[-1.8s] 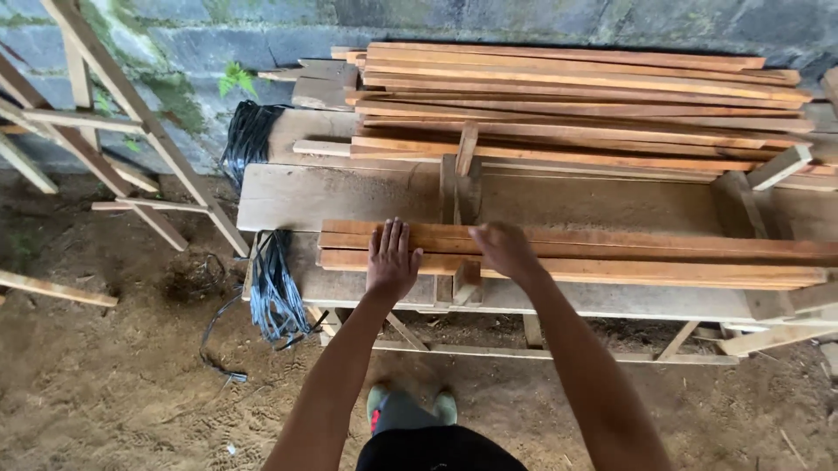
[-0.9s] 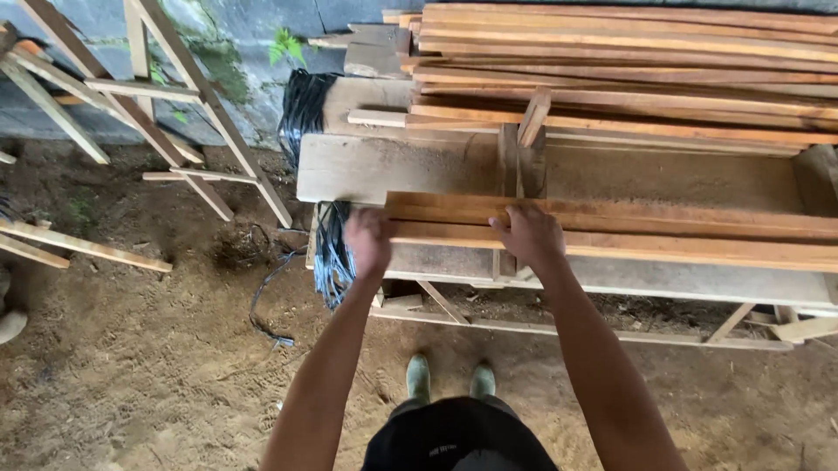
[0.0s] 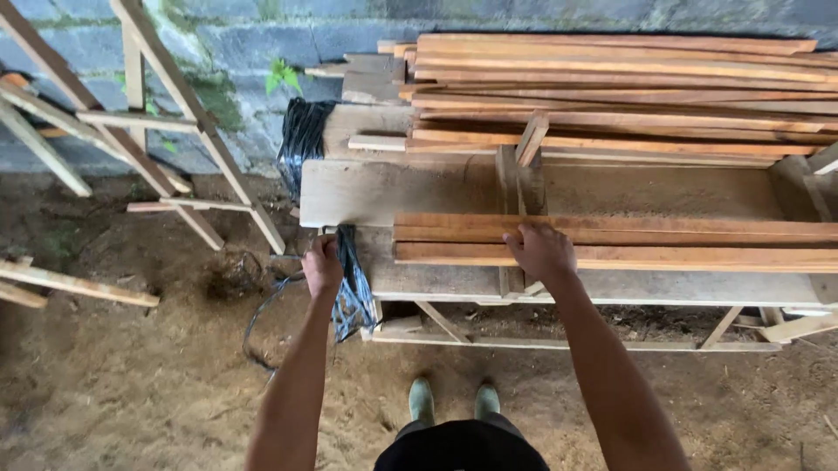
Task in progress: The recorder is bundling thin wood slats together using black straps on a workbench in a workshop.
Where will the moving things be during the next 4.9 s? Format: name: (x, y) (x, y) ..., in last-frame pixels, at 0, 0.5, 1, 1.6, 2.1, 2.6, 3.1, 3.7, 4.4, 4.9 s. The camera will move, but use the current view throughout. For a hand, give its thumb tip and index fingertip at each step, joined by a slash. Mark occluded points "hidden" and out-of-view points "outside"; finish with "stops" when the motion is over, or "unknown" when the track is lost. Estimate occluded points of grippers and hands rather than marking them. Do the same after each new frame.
black plastic strap: (323, 243) (375, 211) (579, 198) (671, 201) (687, 226) (674, 210) (651, 180) (624, 198) (634, 186) (636, 189)
left hand: (331, 246)/(335, 238) (382, 216)/(387, 217) (562, 239)/(571, 236) (685, 209)/(689, 197) (641, 208)/(649, 207) (591, 185)/(596, 181) (563, 172)/(561, 170) (618, 193)/(616, 193) (624, 180)/(628, 184) (610, 185)/(615, 191)
right hand: (510, 239)/(523, 234) (513, 238)/(525, 238) (568, 196)/(553, 195) (684, 224)/(689, 253) (744, 253)/(724, 250) (759, 241)/(747, 234) (747, 201)/(737, 190) (635, 200)/(637, 185) (640, 196)/(649, 160) (647, 191)/(638, 187)

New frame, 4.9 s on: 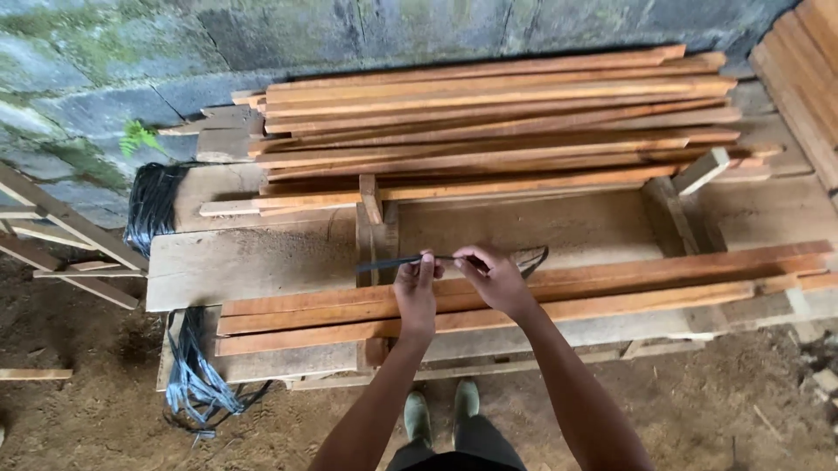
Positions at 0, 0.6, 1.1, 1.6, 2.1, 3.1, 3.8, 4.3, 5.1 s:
black plastic strap: (452, 258) (486, 237) (469, 267) (466, 273) (463, 300) (430, 297) (421, 293) (419, 287) (417, 282)
left hand: (426, 256)/(432, 261) (435, 290)/(438, 290) (462, 363)/(471, 343) (456, 356)/(471, 341) (451, 364)/(469, 348) (416, 275)/(429, 264) (401, 260)/(415, 254) (403, 260)/(407, 258) (413, 262)/(409, 260)
right hand: (461, 260)/(452, 257) (476, 242)/(472, 240) (468, 269)/(460, 278) (471, 274)/(468, 278) (452, 289)/(447, 292) (435, 260)/(430, 270) (427, 252)/(419, 266) (420, 262)/(423, 258) (430, 262)/(433, 253)

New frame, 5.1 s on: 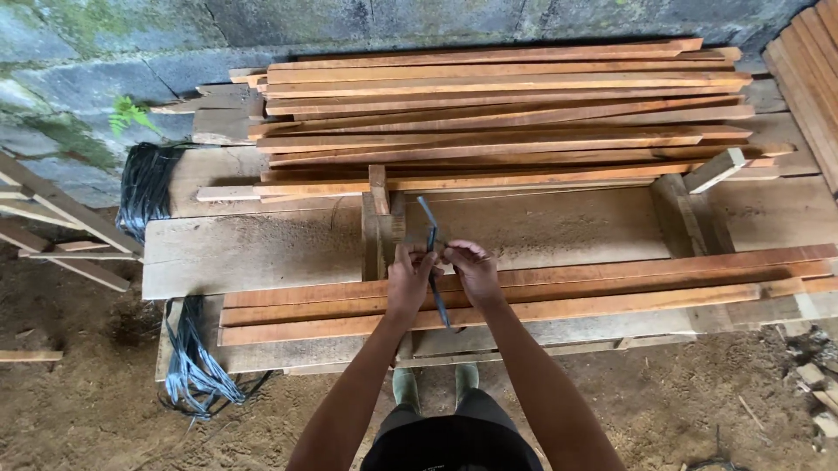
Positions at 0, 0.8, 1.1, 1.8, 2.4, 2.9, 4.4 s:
left hand: (431, 252)/(427, 250) (438, 259)/(434, 258) (440, 262)/(436, 261) (442, 266)/(440, 291) (429, 269)/(427, 263) (432, 262)/(432, 287) (417, 253)/(418, 256)
right hand: (446, 252)/(449, 243) (444, 255)/(446, 249) (445, 259)/(445, 249) (451, 247)/(452, 255) (437, 262)/(433, 262) (437, 259)/(438, 256) (441, 223)/(436, 221)

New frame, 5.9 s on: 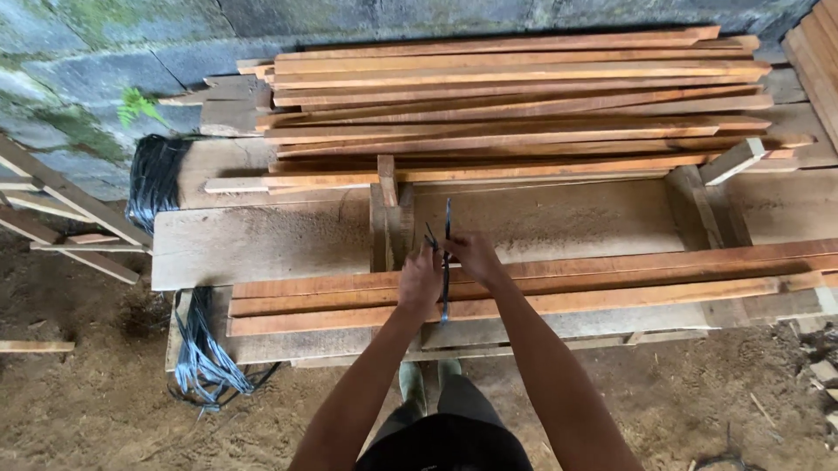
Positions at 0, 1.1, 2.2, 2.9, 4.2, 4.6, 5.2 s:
black plastic strap: (445, 271) (447, 274) (432, 274) (430, 279) (428, 277) (429, 288) (425, 273)
left hand: (438, 251)/(432, 254) (433, 243)/(444, 252) (426, 270)/(439, 286) (428, 287)/(445, 297) (424, 283)/(438, 300) (429, 287)/(439, 294) (414, 264)/(427, 274)
right hand: (439, 239)/(445, 255) (447, 231)/(445, 243) (434, 216)/(438, 229) (425, 228)/(430, 244) (429, 225)/(427, 238) (425, 240)/(434, 253) (428, 223)/(429, 235)

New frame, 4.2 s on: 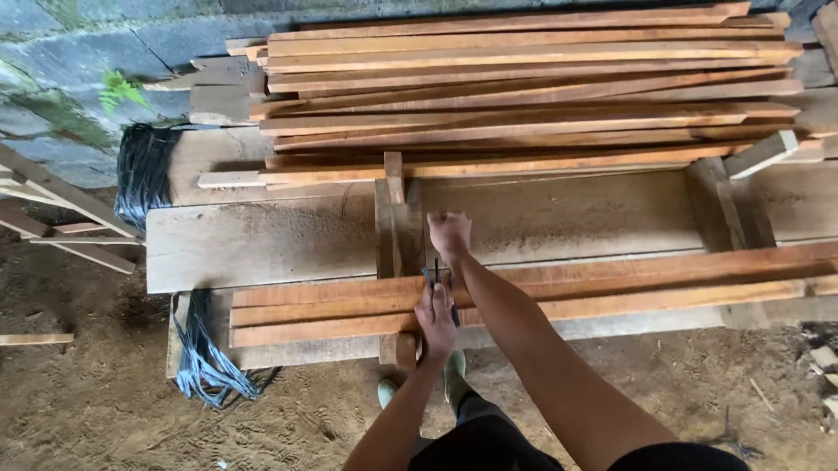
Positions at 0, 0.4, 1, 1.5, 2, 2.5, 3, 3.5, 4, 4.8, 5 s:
left hand: (435, 284)/(450, 302) (440, 288)/(451, 295) (422, 262)/(438, 273) (432, 281)/(450, 294) (429, 275)/(449, 289) (433, 280)/(449, 301) (439, 285)/(455, 301) (430, 272)/(441, 289) (433, 274)/(448, 295) (426, 271)/(447, 288) (427, 273)/(444, 287)

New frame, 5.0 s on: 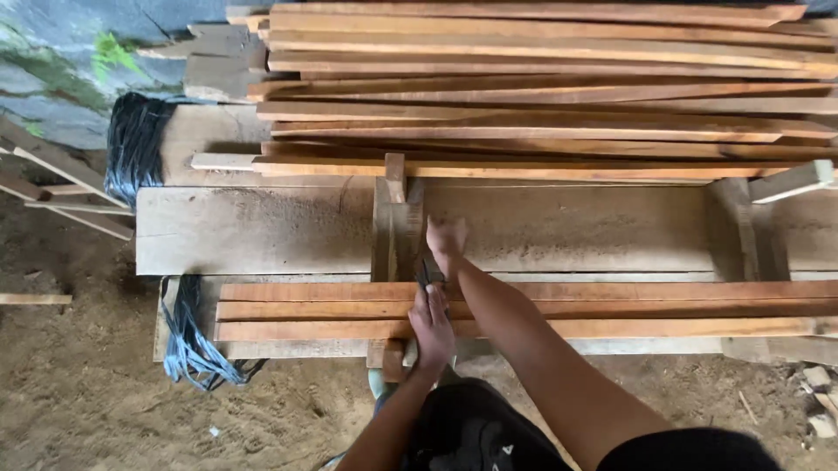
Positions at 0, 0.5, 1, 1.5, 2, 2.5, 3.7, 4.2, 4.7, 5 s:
black plastic strap: (429, 277) (446, 291) (445, 285) (443, 295) (440, 284) (452, 292) (452, 292) (452, 291) (452, 295) (452, 302)
left hand: (428, 287)/(444, 302) (453, 273)/(449, 286) (440, 262)/(433, 253) (443, 243)/(444, 262) (456, 279)/(453, 274) (450, 267)/(448, 265) (462, 279)/(442, 261) (450, 281)/(442, 267) (445, 286)/(439, 275) (446, 282)/(425, 272)
right hand: (433, 215)/(432, 232) (467, 239)/(464, 258) (454, 302)/(451, 295) (452, 308)/(447, 290) (452, 303)/(447, 299) (485, 288)/(465, 286) (458, 284)/(458, 269) (456, 289)/(452, 277) (453, 287)/(454, 278) (450, 280)/(454, 276)

